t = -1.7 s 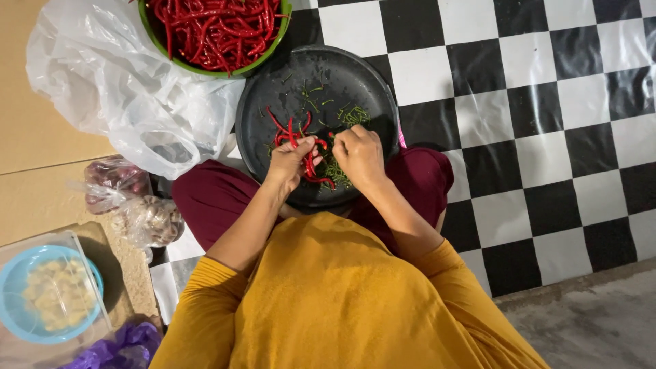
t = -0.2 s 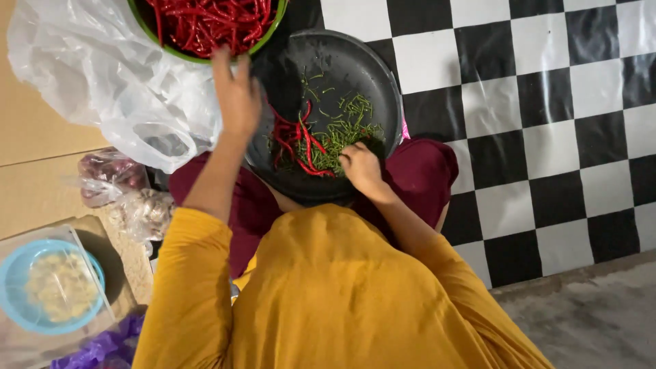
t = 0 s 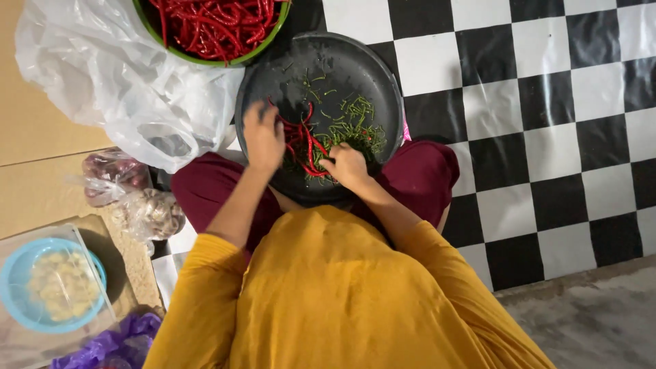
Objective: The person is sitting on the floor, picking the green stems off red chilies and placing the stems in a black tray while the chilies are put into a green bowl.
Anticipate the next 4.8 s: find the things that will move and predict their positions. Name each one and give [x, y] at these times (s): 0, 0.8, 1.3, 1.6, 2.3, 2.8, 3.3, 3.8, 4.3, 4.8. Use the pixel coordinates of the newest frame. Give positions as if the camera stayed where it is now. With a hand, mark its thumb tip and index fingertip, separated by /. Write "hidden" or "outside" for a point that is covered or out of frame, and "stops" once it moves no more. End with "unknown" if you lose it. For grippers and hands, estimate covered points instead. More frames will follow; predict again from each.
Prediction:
red chili: hidden [319, 136] [285, 105] hidden hidden hidden hidden hidden hidden hidden
bunch of red chilies: [299, 142] [299, 142] [299, 142] [299, 142] [300, 133] [306, 125] [309, 131] [320, 142] [313, 149] [310, 136]
left hand: [280, 124]/[276, 109] [316, 122]/[307, 118] [295, 111]/[266, 77] [226, 23]/outside [307, 137]/[297, 130] [286, 96]/[294, 92] [309, 110]/[311, 98] [320, 123]/[324, 107] [313, 108]/[322, 107] [313, 101]/[317, 96]
right hand: [325, 161]/[333, 158] [330, 153]/[329, 149] [351, 163]/[354, 153] [356, 167]/[356, 158] [352, 163]/[351, 155] [350, 156]/[349, 149] [349, 139]/[347, 130] [346, 125]/[348, 122] [342, 122]/[345, 111] [343, 125]/[339, 119]

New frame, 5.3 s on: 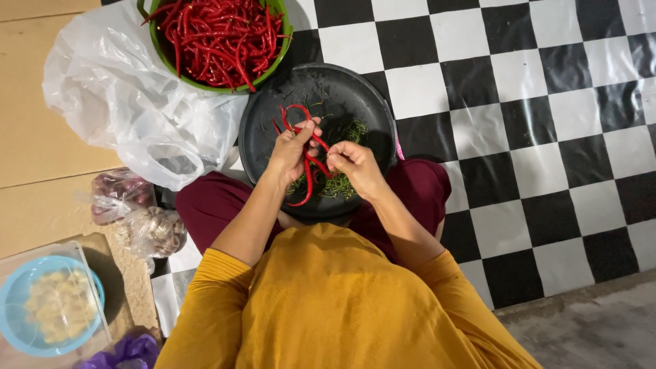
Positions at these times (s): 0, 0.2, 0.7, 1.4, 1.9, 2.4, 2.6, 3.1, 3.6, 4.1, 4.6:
left hand: [311, 120]/[316, 119] [309, 126]/[310, 123] [326, 152]/[323, 145] [317, 143]/[314, 134] [293, 124]/[302, 129] [303, 130]/[313, 135] [307, 135]/[315, 141] [308, 134]/[316, 142] [289, 120]/[299, 124] [305, 125]/[317, 126] [312, 124]/[322, 127]
right hand: [330, 156]/[329, 153] [338, 158]/[339, 147] [325, 141]/[324, 138] [330, 142]/[328, 143] [343, 146]/[343, 137] [336, 135]/[334, 133] [342, 132]/[341, 132] [343, 142]/[344, 147] [347, 143]/[354, 135] [318, 159]/[322, 145] [329, 149]/[332, 147]

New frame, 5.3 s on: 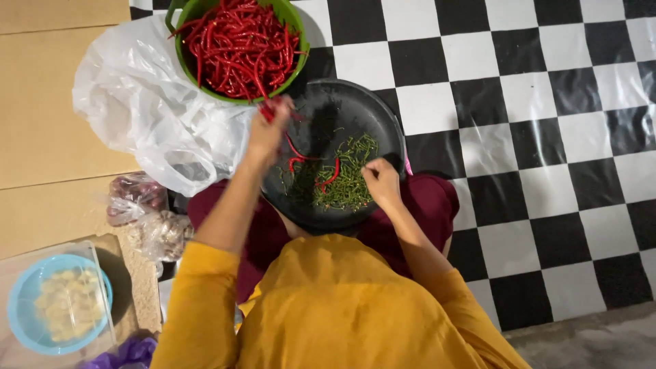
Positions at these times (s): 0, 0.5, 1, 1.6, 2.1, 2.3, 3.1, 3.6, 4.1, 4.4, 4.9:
curled red chilies: [295, 157] [295, 157] [295, 157] [305, 163] [318, 162] [326, 159] [328, 155] [318, 152] [321, 157] [324, 157] [314, 157]
left hand: [286, 103]/[286, 100] [271, 63]/[253, 16] [274, 74]/[260, 34] [295, 169]/[299, 162] [323, 167]/[319, 162] [329, 162]/[324, 159] [328, 157]/[320, 155] [313, 152]/[308, 151] [318, 156]/[312, 153] [321, 156]/[316, 155] [307, 156]/[304, 157]
right hand: [362, 171]/[367, 169] [369, 191]/[372, 189] [367, 194]/[368, 192] [365, 197]/[361, 193] [344, 177]/[343, 171] [338, 173]/[336, 166] [340, 171]/[339, 168] [353, 170]/[357, 157] [355, 162]/[355, 158] [359, 161]/[356, 159] [337, 174]/[341, 159]

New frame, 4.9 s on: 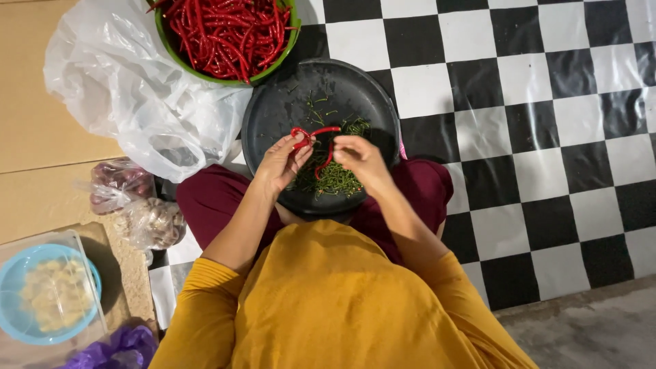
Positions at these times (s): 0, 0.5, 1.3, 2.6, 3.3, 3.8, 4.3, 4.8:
curved red chili: [327, 161] [327, 161] [337, 151] [329, 139] hidden hidden hidden hidden
pile of green chili stems: [335, 167] [335, 167] [335, 167] [335, 167] [335, 167] [335, 167] [342, 141] [350, 162]
left hand: [301, 135]/[298, 136] [261, 58]/[252, 56] [338, 164]/[329, 158] [321, 147]/[321, 143] [265, 49]/outside [268, 5]/outside [276, 55]/[254, 15] [298, 173]/[297, 153]
right hand: [333, 153]/[337, 138] [349, 170]/[351, 168] [353, 176]/[355, 167] [354, 144]/[354, 144] [358, 178]/[358, 171] [359, 186]/[358, 179] [345, 177]/[360, 146] [367, 136]/[364, 127]

